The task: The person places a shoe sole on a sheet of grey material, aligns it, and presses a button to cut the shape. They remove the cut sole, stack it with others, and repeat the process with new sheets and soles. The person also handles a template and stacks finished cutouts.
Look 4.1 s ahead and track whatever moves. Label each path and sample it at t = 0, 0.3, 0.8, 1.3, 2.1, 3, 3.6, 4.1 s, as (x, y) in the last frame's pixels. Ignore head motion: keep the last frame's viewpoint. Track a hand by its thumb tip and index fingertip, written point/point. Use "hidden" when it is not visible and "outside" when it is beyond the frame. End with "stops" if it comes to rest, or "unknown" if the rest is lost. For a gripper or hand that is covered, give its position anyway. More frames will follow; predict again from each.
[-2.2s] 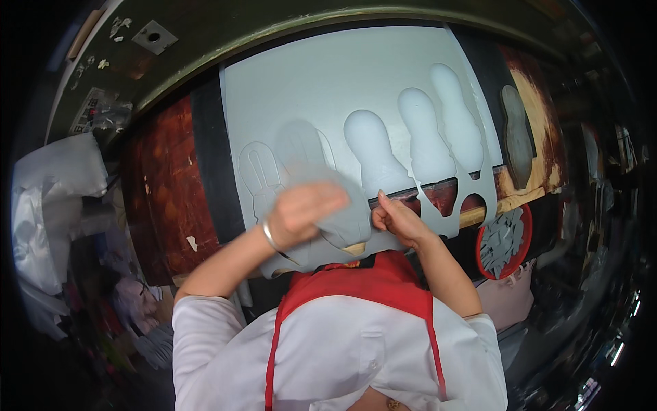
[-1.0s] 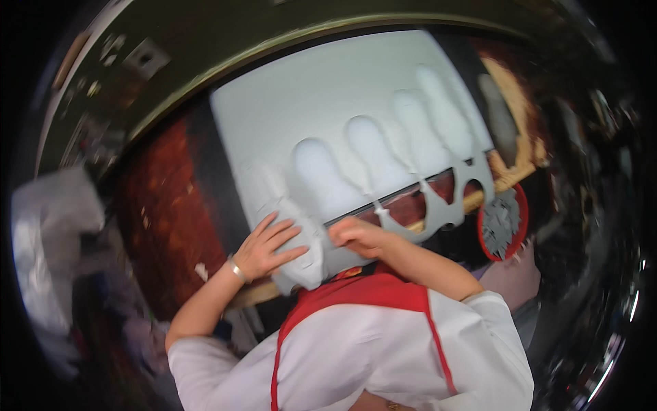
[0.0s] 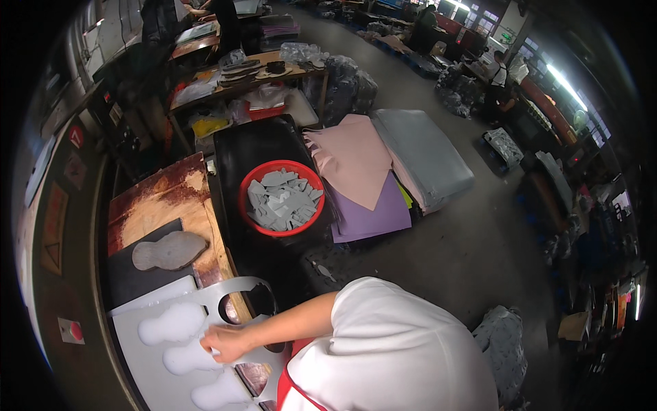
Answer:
sole-shaped cutting die: (170, 252) (170, 252) (170, 252) (145, 256) outside outside outside outside
grey sheet with sole-shaped holes: (154, 360) (152, 359) (167, 378) (185, 392) (167, 407) (207, 403) (192, 400) (206, 398)
sliding wooden press table: (231, 313) (231, 313) (231, 313) (231, 313) (231, 313) outside outside (300, 397)
left hand: (226, 409)/outside outside outside outside outside outside outside outside
right hand: (219, 356)/(213, 350) (198, 313)/(191, 296) (209, 273)/(214, 271) (179, 253)/(152, 240) outside (127, 301)/(115, 262) (176, 335)/(177, 327) outside

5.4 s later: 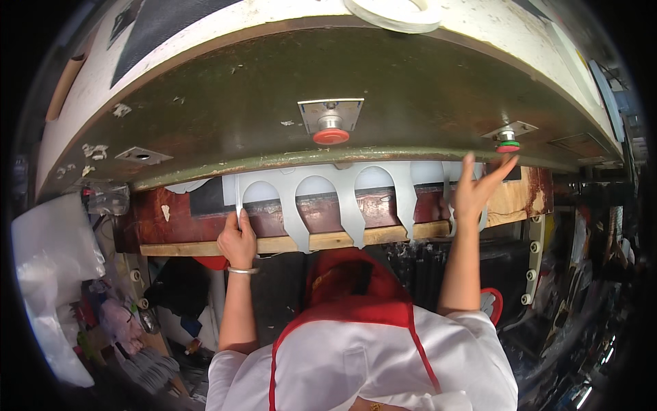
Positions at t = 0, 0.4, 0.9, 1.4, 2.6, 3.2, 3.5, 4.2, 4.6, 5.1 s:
sole-shaped cutting die: (343, 165) (343, 165) (331, 208) (389, 220) hidden (386, 200) (381, 245) (443, 207) (425, 171) hidden
grey sheet with sole-shaped holes: (347, 185) (349, 189) (376, 218) (364, 237) (359, 172) (358, 227) (360, 244) (360, 238) (343, 196) (346, 184)
sliding wooden press table: (334, 221) (336, 220) (340, 299) (338, 314) (350, 203) (354, 278) (350, 318) (351, 308) (345, 236) (335, 204)
left hand: (243, 211)/(242, 221) (243, 224)/(243, 232) (262, 295)/(258, 297) (269, 311)/(261, 309) (234, 200)/(235, 210) (243, 277)/(251, 284) (243, 329)/(254, 335) (243, 309)/(252, 307) (231, 235)/(240, 237) (243, 201)/(246, 207)
right hand: (467, 158)/(510, 157) (408, 207)/(411, 220) (328, 259)/(339, 219) (382, 270)/(410, 235) (442, 178)/(440, 186) (391, 244)/(420, 203) (374, 290)/(400, 258) (417, 236)/(459, 218) (503, 126)/(530, 132) (442, 180)/(449, 183)

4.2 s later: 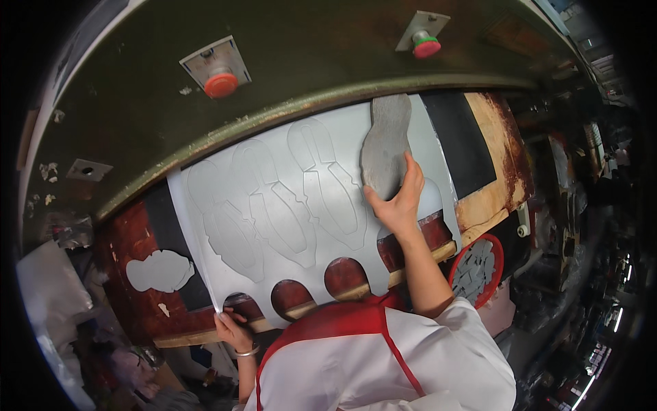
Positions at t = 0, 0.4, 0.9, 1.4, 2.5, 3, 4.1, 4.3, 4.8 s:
sole-shaped cutting die: (387, 146) (354, 115) hidden hidden (478, 179) (483, 197) stops
grey sheet with sole-shaped holes: (318, 211) (288, 171) (285, 157) (243, 184) (319, 238) (360, 231) (353, 243) (354, 250) (355, 238)
sliding wooden press table: (334, 288) (310, 224) (302, 189) (221, 161) (336, 266) stops
grey sole cutout: hidden hidden hidden hidden (388, 212) (373, 205) hidden hidden hidden
grey sole cutout: (328, 185) (328, 185) (328, 185) (328, 185) (328, 185) (328, 185) (328, 185) (328, 185) (332, 243)
left hand: (219, 313)/(229, 310) (187, 238)/(198, 239) (193, 203)/(199, 210) (207, 220)/(211, 224) (241, 338)/(239, 337) (365, 279)/(389, 255) unknown
right hand: (371, 187)/(410, 154) (419, 42)/(456, 44) (385, 127)/(396, 129) (405, 135)/(415, 121) (462, 211)/(485, 186) (411, 264)/(409, 264) (405, 278)/(395, 274) (403, 291)/(389, 286) (399, 294)/(393, 298)

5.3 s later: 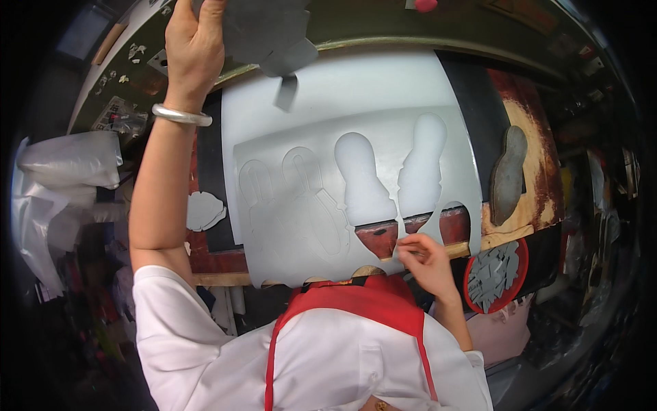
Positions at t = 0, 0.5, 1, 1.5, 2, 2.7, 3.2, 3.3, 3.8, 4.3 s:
grey sheet with sole-shaped holes: (354, 190) (355, 194) (362, 192) (370, 194) (373, 191) (364, 186) (375, 187) (361, 192) (396, 180) (434, 278)
grey sole cutout: (312, 206) (321, 210) (321, 202) (225, 124) hidden hidden hidden hidden hidden hidden
grey sole cutout: (265, 214) (265, 214) (265, 214) (265, 214) (271, 210) (135, 175) (192, 206) (193, 207) hidden hidden
left hand: (213, 1)/outside (314, 257)/(337, 253) (315, 224)/(331, 205) (216, 152)/(219, 125) (281, 251)/(292, 235) (132, 190)/(122, 179) (225, 229)/(213, 206) (238, 239)/(228, 223) (264, 177)/(256, 167) (478, 258)/(478, 243)
right hand: (399, 252)/(401, 243) (366, 252)/(364, 254) (367, 245)/(365, 244) (320, 258)/(321, 252) (318, 250)/(319, 254) (397, 227)/(396, 226) (464, 215)/(472, 209) (470, 214)/(490, 206) (489, 254)/(490, 244) (437, 380)/(439, 375)

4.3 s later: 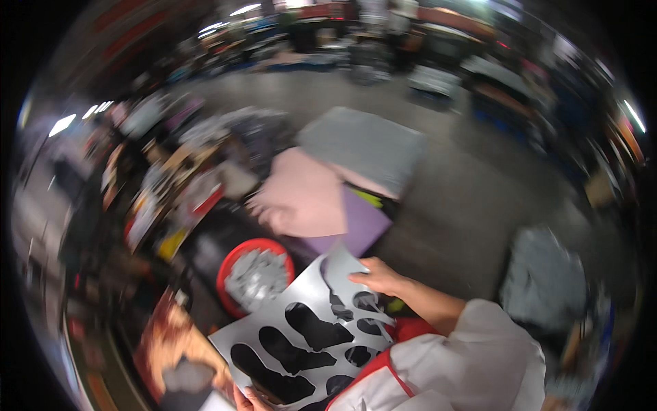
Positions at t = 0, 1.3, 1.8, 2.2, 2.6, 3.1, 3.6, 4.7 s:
grey sheet with sole-shaped holes: (303, 339) (541, 286) (541, 286) (541, 286) (541, 286) (541, 286) hidden hidden
plain grey sheet: (364, 147) (364, 147) (367, 159) (367, 161) (370, 148) (377, 129) (431, 155) outside
left hand: (241, 387)/(239, 381) (342, 257)/(338, 259) (381, 202)/(379, 204) (375, 195)/(378, 201) (379, 173)/(379, 178) (388, 135)/(383, 141) (437, 193)/(430, 193) unknown
right hand: (349, 278)/(346, 273) (462, 307)/(462, 310) (474, 262)/(473, 263) (467, 234)/(467, 237) (468, 236)/(468, 239) (474, 239)/(473, 242) (456, 185)/(454, 183) outside

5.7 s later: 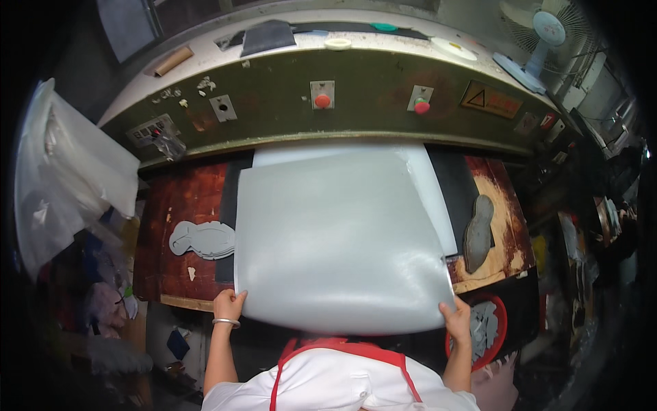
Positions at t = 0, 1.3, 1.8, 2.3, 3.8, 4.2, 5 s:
sole-shaped cutting die: (477, 234) (477, 234) (428, 217) (360, 196) (292, 244) (292, 244) (347, 269)
plain grey sheet: (339, 241) (344, 212) (342, 203) (333, 206) (351, 249) stops
sliding wooden press table: (334, 293) (334, 293) (334, 293) (334, 293) (317, 282) (318, 309) (318, 365)
left hand: (246, 298)/(235, 305) (262, 225)/(248, 217) (267, 224)/(255, 219) (265, 231)/(255, 223) (260, 278)/(259, 279) (269, 310)/(267, 312) (285, 365)/(282, 366)
right hand: (440, 308)/(441, 298) (458, 237)/(469, 227) (469, 231)/(492, 209) (364, 235)/(379, 198) (420, 242)/(459, 233) (375, 289)/(377, 287) (336, 330)/(342, 296)

